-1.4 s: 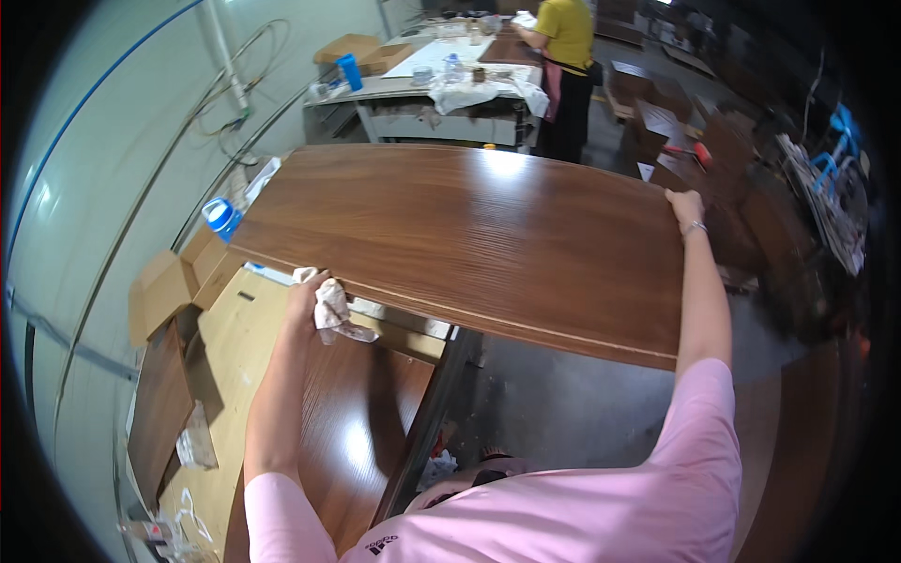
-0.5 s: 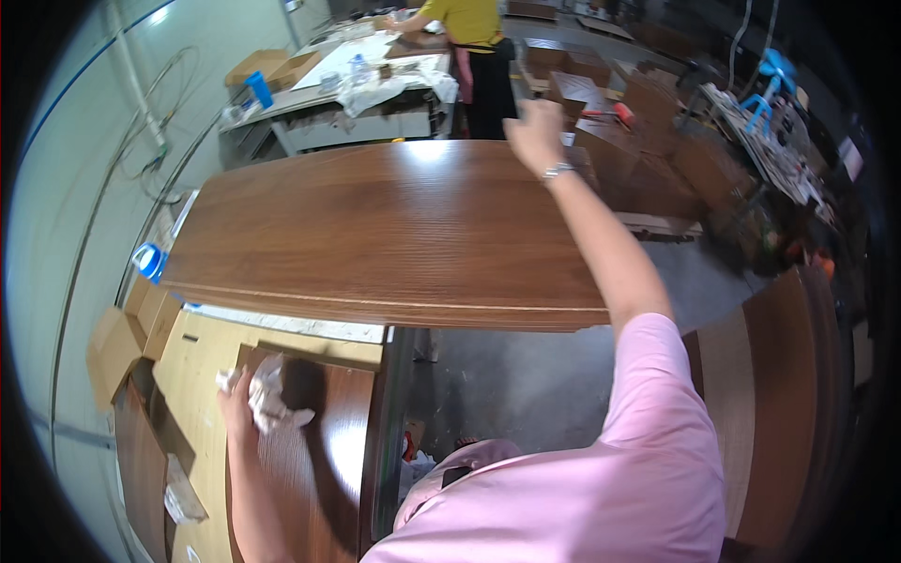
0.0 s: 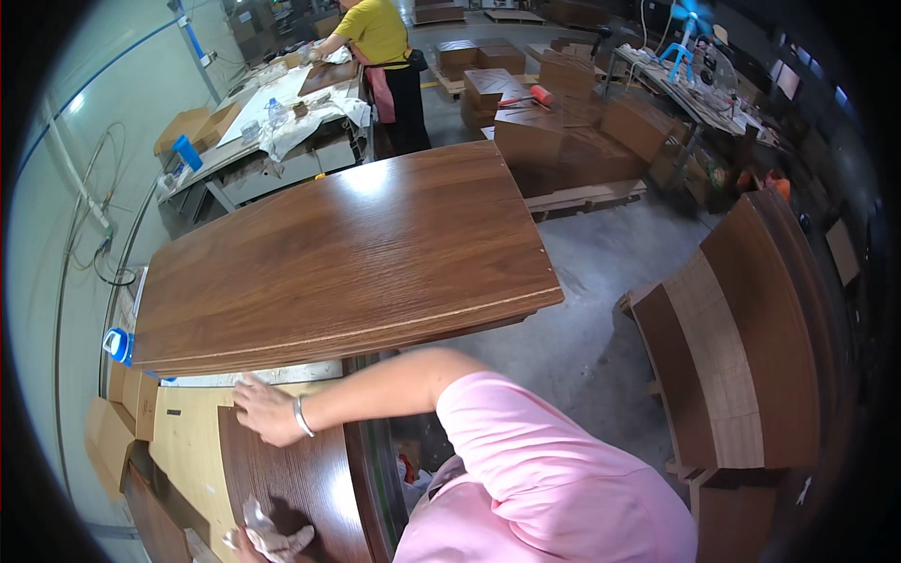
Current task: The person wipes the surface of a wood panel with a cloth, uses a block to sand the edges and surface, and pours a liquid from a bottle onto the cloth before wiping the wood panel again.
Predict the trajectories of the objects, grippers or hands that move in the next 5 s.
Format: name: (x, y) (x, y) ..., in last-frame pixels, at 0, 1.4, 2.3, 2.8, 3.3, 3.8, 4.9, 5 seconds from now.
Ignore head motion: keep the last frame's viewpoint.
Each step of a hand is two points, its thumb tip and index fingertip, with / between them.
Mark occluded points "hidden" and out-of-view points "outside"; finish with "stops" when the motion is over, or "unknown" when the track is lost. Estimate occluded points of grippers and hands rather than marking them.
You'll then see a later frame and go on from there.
dark brown wood panel: (298, 500) (309, 518) outside stops
stained white cloth: (275, 535) (285, 551) outside outside outside outside outside outside
left hand: (239, 523)/(243, 520) (282, 549)/(277, 552) outside outside outside outside unknown
right hand: (264, 439)/(248, 415) (391, 498)/(351, 486) (327, 553)/(306, 548) outside outside outside outside outside

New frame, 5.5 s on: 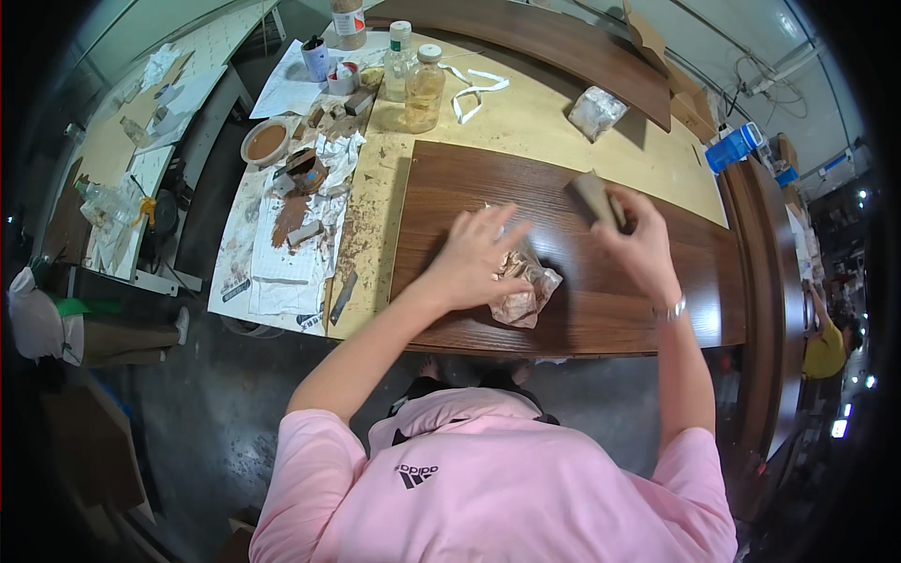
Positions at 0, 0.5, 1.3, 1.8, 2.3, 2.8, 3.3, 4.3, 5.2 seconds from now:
stained white cloth: (521, 281) (522, 331) (516, 280) (520, 283) (570, 259) (594, 245) (590, 243) (575, 229) (490, 204)
large gray sanding block: (597, 201) (422, 142) (442, 137) (534, 156) (691, 204) (733, 229) (741, 281) (741, 347) (409, 320)
left hand: (522, 286)/(526, 225) (548, 303)/(553, 270) (544, 308)/(544, 275) (532, 304)/(536, 272) (577, 261)/(576, 236) (597, 246)/(598, 224) (594, 242)/(596, 221) (586, 224)/(582, 204) (501, 207)/(497, 183)
right hand: (596, 229)/(609, 195) (414, 153)/(425, 139) (437, 138)/(450, 132) (537, 156)/(546, 159) (686, 209)/(690, 206) (725, 231)/(733, 230) (733, 281)/(739, 285) (726, 351)/(744, 344) (414, 361)/(415, 323)

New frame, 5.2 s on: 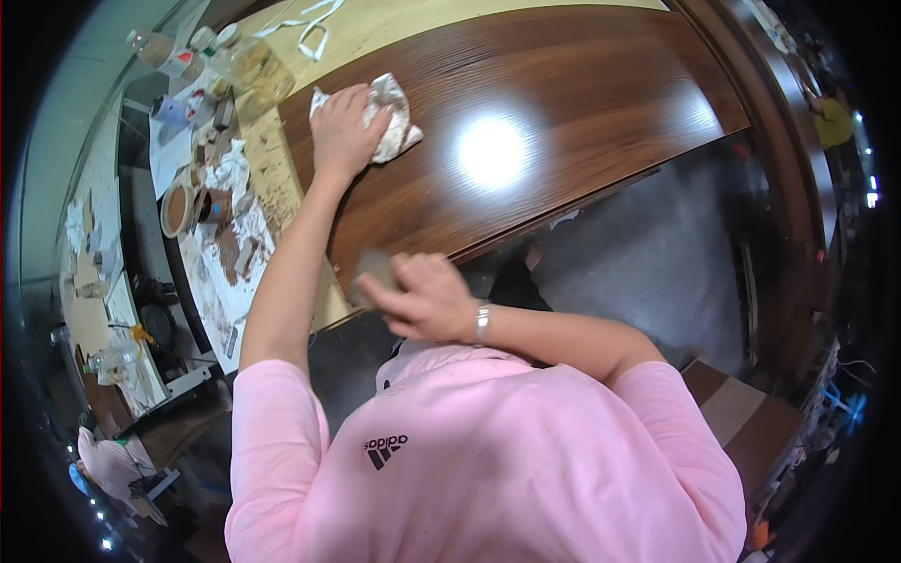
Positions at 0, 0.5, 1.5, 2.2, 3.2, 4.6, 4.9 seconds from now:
stained white cloth: (377, 117) (363, 144) (473, 99) (469, 99) (471, 97) (455, 133) (319, 226)
large gray sanding block: (373, 276) (452, 189) (253, 132) stops
small gray sanding block: (245, 255) (245, 255) (255, 254) (276, 122) (366, 330) (540, 150) (522, 147)
left hand: (386, 112)/(370, 93) (391, 192)/(374, 136) (257, 268)/(247, 258) (278, 135)/(276, 111) (353, 344)/(355, 319) (493, 161)/(491, 126) (336, 243)/(332, 215)
right hand: (392, 316)/(362, 284) (440, 215)/(455, 163) (485, 118)/(495, 93) (481, 123)/(493, 103) (488, 123)/(489, 91) (552, 132)/(546, 125) (519, 141)/(520, 140)

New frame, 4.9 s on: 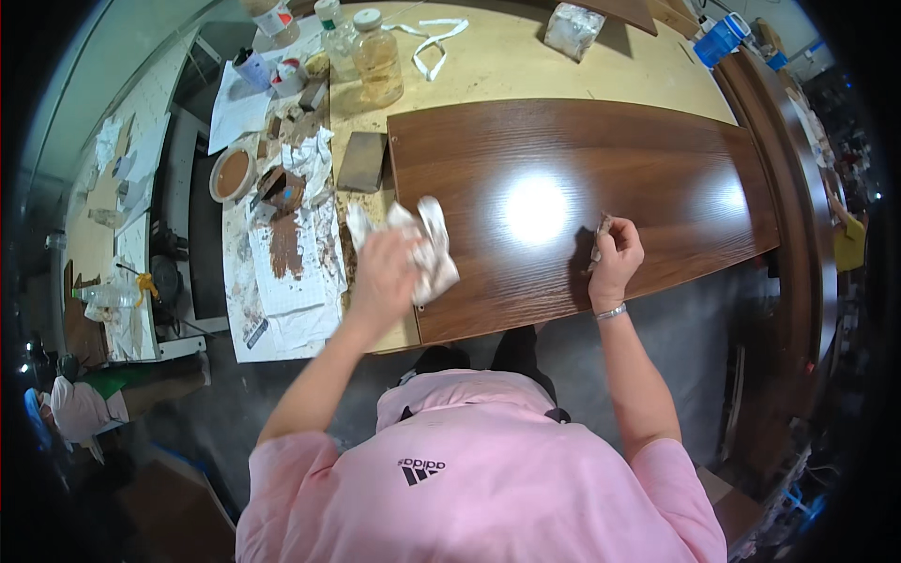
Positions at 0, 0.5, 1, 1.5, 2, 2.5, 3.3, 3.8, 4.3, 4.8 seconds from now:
stained white cloth: (411, 251) (411, 204) (409, 214) (430, 287) (411, 134) (447, 247) (448, 249) (557, 154) (570, 145) (567, 142)
small gray sanding block: (602, 232) (600, 229) (600, 228) (601, 226) (599, 226) (389, 110) (486, 98) (643, 103) (733, 128) (736, 140)
left hand: (413, 269)/(420, 242) (401, 211)/(407, 191) (400, 230)/(404, 208) (432, 297)/(437, 270) (402, 138)/(394, 124) (479, 273)/(477, 246) (466, 275)/(468, 249) (572, 173)/(569, 149) (576, 163)/(574, 142) (573, 161)/(571, 141)
right hand: (601, 225)/(602, 225) (600, 221)/(600, 224) (598, 221)/(599, 223) (600, 219)/(600, 220) (600, 213)/(598, 214) (393, 115)/(402, 114) (486, 105)/(493, 105) (646, 108)/(646, 110) (733, 129)/(736, 131) (736, 141)/(739, 148)

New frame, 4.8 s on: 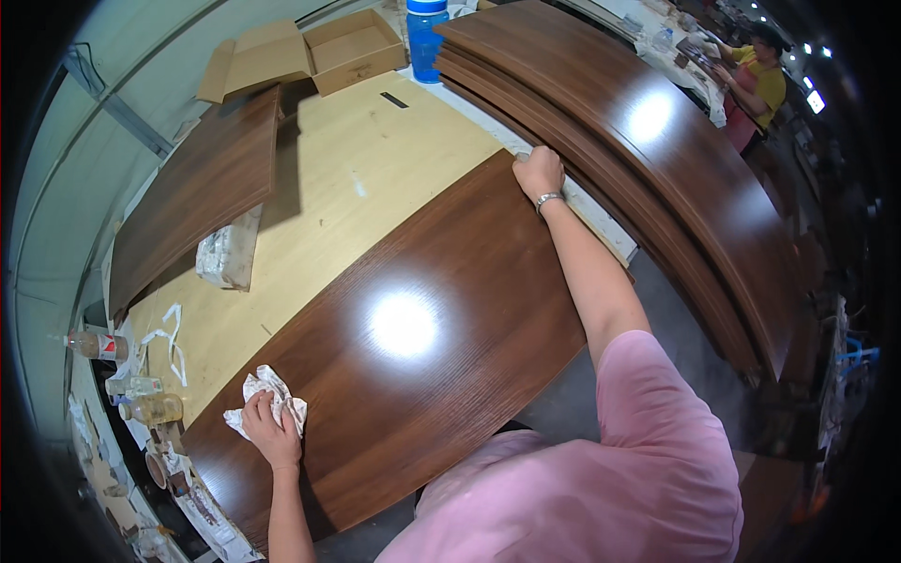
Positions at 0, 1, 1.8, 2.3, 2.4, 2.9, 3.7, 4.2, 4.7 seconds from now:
dark brown wood panel: (401, 345) (401, 345) (401, 345) (401, 345) (392, 340) (369, 371) (358, 379) (371, 372) (360, 357)
stained white cloth: (268, 401) (264, 395) (264, 396) (266, 389) (254, 382) (234, 369) (231, 383) (247, 382) (400, 544)
small gray sanding block: (520, 156) (591, 320) (599, 321) (505, 418) (522, 403) (365, 517) (296, 545) (465, 513) (513, 497)
left hand: (283, 411)/(270, 396) (270, 397)/(258, 385) (269, 394)/(259, 383) (273, 389)/(263, 375) (260, 378)/(249, 362) (231, 370)/(230, 361) (236, 369)/(230, 361) (246, 385)/(234, 365) (397, 544)/(411, 542)
right hand: (518, 159)/(530, 161) (585, 324)/(590, 310) (594, 324)/(600, 308) (501, 421)/(500, 409) (516, 406)/(518, 392) (365, 517)/(363, 510) (307, 550)/(292, 544) (461, 513)/(466, 507) (503, 498)/(517, 492)

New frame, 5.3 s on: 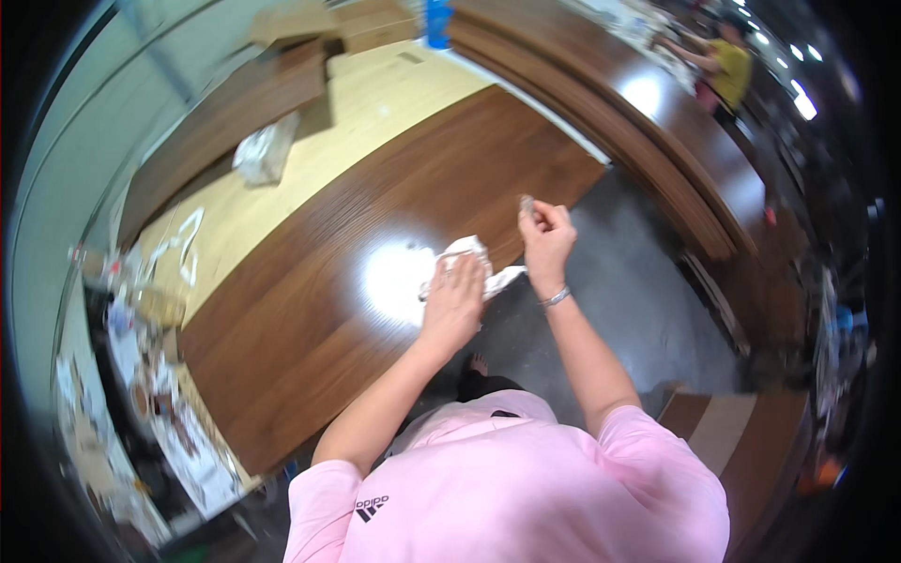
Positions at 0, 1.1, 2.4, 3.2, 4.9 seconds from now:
stained white cloth: (467, 270) (239, 443) (257, 451) (354, 383) (552, 150)
small gray sanding block: (529, 210) (481, 198) (483, 196) (478, 202) (608, 379)
left hand: (480, 301)/(477, 267) (239, 435)/(233, 434) (272, 451)/(255, 444) (378, 401)/(369, 379) (571, 181)/(578, 164)
right hand: (522, 210)/(527, 207) (478, 203)/(477, 201) (482, 200)/(481, 196) (474, 204)/(475, 203) (609, 382)/(606, 385)

